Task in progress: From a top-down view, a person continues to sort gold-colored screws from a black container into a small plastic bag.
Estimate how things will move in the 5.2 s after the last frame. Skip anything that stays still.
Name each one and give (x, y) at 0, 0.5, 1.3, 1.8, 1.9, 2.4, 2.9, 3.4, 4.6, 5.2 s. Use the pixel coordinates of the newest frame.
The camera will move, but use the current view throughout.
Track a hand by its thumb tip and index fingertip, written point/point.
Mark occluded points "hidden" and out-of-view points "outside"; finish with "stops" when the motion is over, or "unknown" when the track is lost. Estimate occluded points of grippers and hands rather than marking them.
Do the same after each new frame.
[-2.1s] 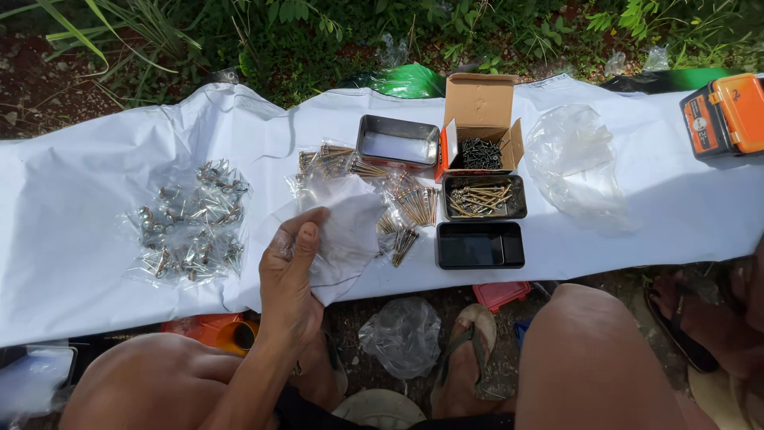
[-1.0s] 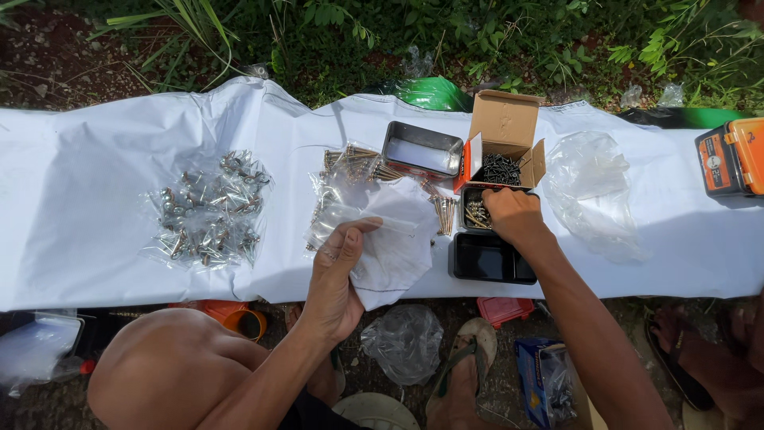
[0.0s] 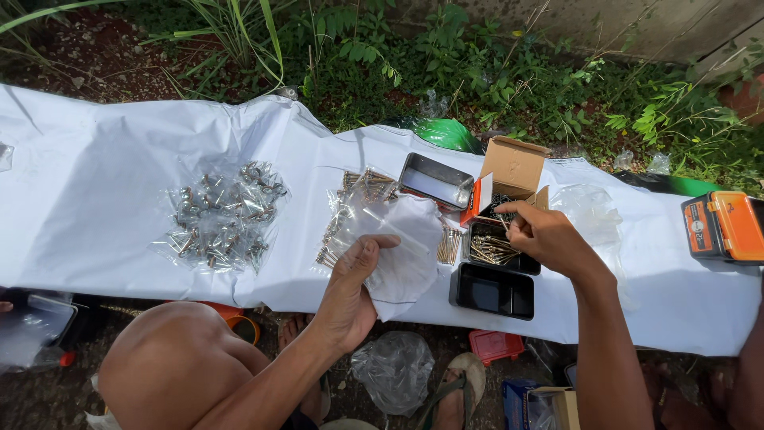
small clear plastic bag with white backing: (394, 248) (388, 244) (393, 252) (389, 243) (384, 239) (377, 240) (388, 241) (392, 247) (394, 249) (409, 268)
long gold screw: (505, 222) (408, 257) (403, 259) (464, 232) (445, 255) (400, 256) (421, 245) hidden (408, 275) (464, 224)
left hand: (369, 240)/(386, 243) (369, 237)/(388, 236) (372, 238)/(394, 238) (362, 237)/(388, 234) (357, 236)/(383, 232) (346, 230)/(370, 217) (373, 237)/(389, 231) (382, 242)/(391, 235) (375, 243)/(384, 247) (403, 273)/(403, 276)
right hand: (515, 235)/(502, 214) (402, 228)/(414, 219) (426, 220)/(429, 223) (481, 199)/(488, 202) (445, 224)/(457, 220) (377, 260)/(386, 255) (426, 223)/(401, 233) (422, 230)/(428, 234) (402, 254)/(409, 241) (499, 216)/(525, 203)

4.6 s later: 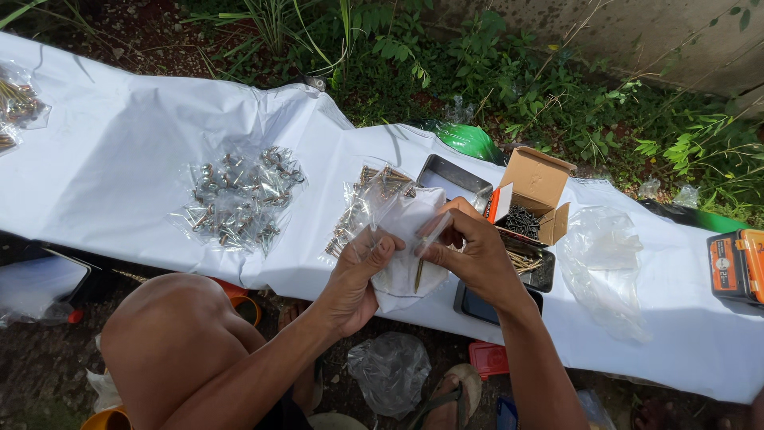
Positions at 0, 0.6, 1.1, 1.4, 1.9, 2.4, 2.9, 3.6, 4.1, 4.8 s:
small clear plastic bag with white backing: (408, 245) (421, 266) (421, 269) (418, 267) (414, 264) (411, 266) (426, 262) (424, 258) (417, 253) (413, 251)
long gold screw: (419, 272) (484, 225) (461, 236) (445, 249) (429, 256) (395, 255) (395, 263) (398, 257) (391, 254) (390, 261)
long gold screw: hidden hidden hidden hidden hidden hidden hidden hidden (515, 243) (430, 266)
left hand: (390, 236)/(399, 242) (415, 269)/(413, 273) (415, 270)/(414, 272) (414, 260)/(426, 256) (409, 251)/(424, 242) (411, 257)/(422, 238) (405, 248)/(419, 232) (407, 239)/(422, 224) (392, 233)/(412, 219) (391, 238)/(413, 223)
right hand: (416, 251)/(424, 238) (521, 222)/(550, 211) (480, 232)/(507, 222) (452, 237)/(463, 225) (448, 231)/(444, 225) (430, 249)/(421, 224) (489, 243)/(483, 220) (488, 260)/(496, 262) (526, 253)/(528, 257) (420, 232)/(417, 228)

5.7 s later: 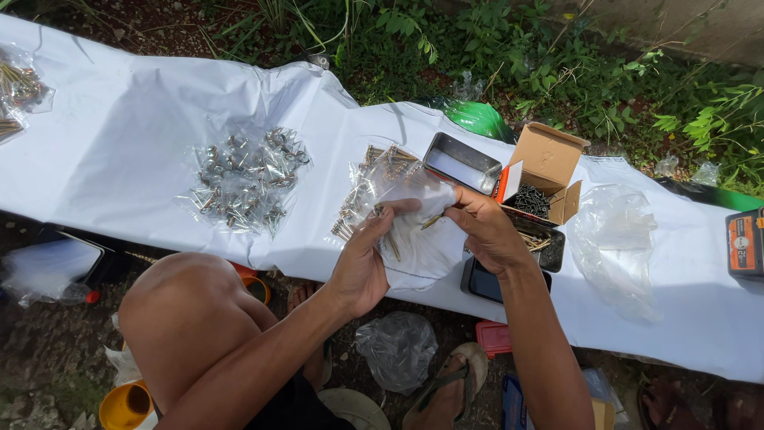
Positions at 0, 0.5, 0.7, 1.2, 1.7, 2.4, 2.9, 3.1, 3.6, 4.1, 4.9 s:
small clear plastic bag with white backing: (418, 227) (422, 234) (424, 235) (412, 216) (404, 217) (439, 250) (424, 247) (424, 246) (428, 243) stops
long gold screw: (389, 236) (391, 242) (391, 239) (384, 229) (379, 230) (409, 255) (401, 247) (401, 246) (399, 245) (411, 241) (402, 236)
long gold screw: (433, 220) (432, 247) (434, 240) (440, 224) (481, 215) (465, 221) (431, 238) (431, 247) (429, 251) (440, 247) (420, 239)
left hand: (386, 208)/(413, 199) (398, 216)/(417, 210) (395, 214)/(415, 211) (376, 202)/(407, 187) (366, 203)/(399, 189) (412, 229)/(442, 226) (408, 228)/(427, 222) (405, 227)/(426, 220) (404, 225)/(427, 214) (416, 236)/(431, 221) (421, 234)/(418, 243)
right hand: (444, 205)/(434, 203) (448, 216)/(448, 213) (462, 202)/(457, 199) (449, 198)/(462, 183) (497, 190)/(505, 179) (483, 204)/(501, 202) (454, 215)/(446, 204) (447, 236)/(449, 206) (455, 224)/(472, 185) (455, 215)/(467, 208) (439, 232)/(473, 160)

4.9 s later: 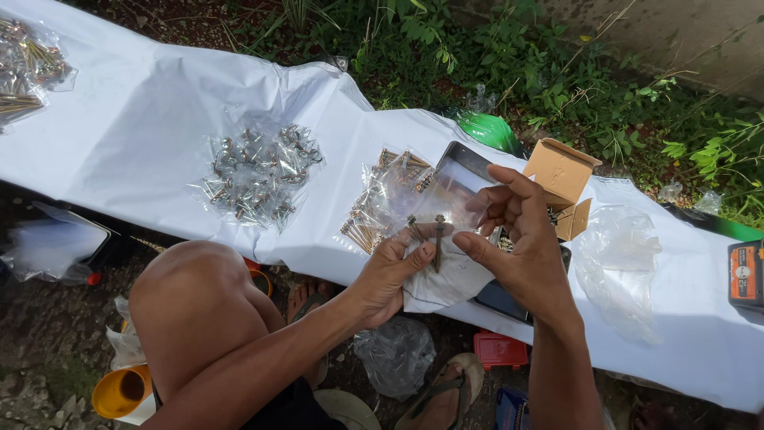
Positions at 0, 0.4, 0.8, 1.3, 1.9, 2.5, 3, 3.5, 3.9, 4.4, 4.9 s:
small clear plastic bag with white backing: (446, 244) (435, 239) (431, 237) (426, 234) (418, 217) (417, 215) (418, 217) (421, 221) (426, 226) (429, 227) (423, 218)
long gold screw: (420, 239) (418, 232) (425, 235) (419, 235) (405, 222) (401, 222) (402, 223) (401, 219) (408, 225) (407, 226) (400, 220)
long gold screw: (438, 244) (438, 229) (431, 235) (424, 235) (409, 222) (406, 222) (407, 223) (407, 221) (413, 227) (411, 229) (405, 221)
left hand: (440, 238)/(435, 248) (421, 227)/(434, 219) (421, 227)/(436, 215) (418, 227)/(431, 216) (381, 199)/(423, 196) (400, 208)/(422, 197) (404, 210)/(425, 201) (399, 206)/(418, 202) (406, 210)/(423, 205) (402, 208)/(420, 203) (396, 207)/(416, 196)
right hand: (459, 238)/(497, 169) (458, 229)/(487, 168) (441, 234)/(484, 158) (436, 239)/(482, 162) (422, 245)/(470, 164) (419, 236)/(471, 164) (424, 235)/(471, 163) (539, 245)/(540, 250) (524, 257)/(524, 256) (529, 270)/(527, 269) (555, 262)/(562, 271)

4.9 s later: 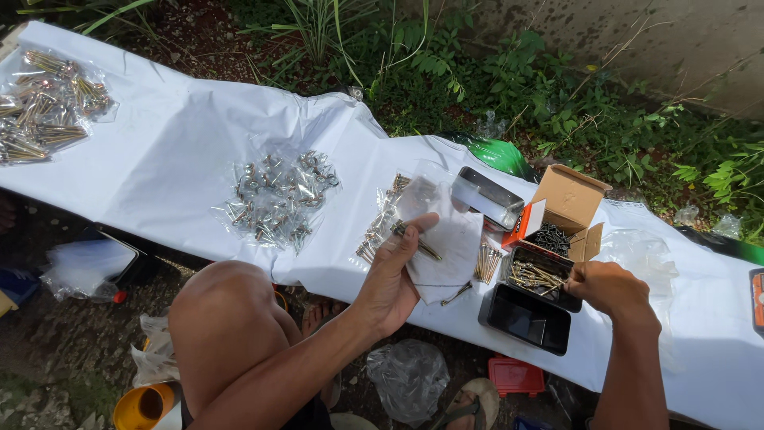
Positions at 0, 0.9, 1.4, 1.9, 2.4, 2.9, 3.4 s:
small clear plastic bag with white backing: (439, 241) (446, 250) (440, 242) (448, 243) (452, 248) (456, 252) (459, 256)
long gold screw: (418, 242) (430, 251) (426, 253) (427, 251) (430, 254) (433, 255) (439, 260)
long gold screw: (423, 244) (435, 253) (431, 255) (432, 252) (435, 255) (437, 256) (443, 263)
long gold screw: (556, 279) (454, 272) (451, 262) (455, 260) (459, 260) (535, 220) (534, 215)
left hand: (414, 231)/(433, 219) (426, 236)/(452, 221) (421, 241)/(445, 231) (422, 236)/(443, 229) (424, 238)/(446, 238) (431, 242)/(455, 234) (436, 247)/(460, 235)
right hand: (571, 285)/(579, 294) (451, 253)/(464, 224) (449, 247)/(464, 234) (463, 235)/(472, 234) (478, 231)/(482, 237) (558, 205)/(552, 192) (546, 217)/(538, 199)

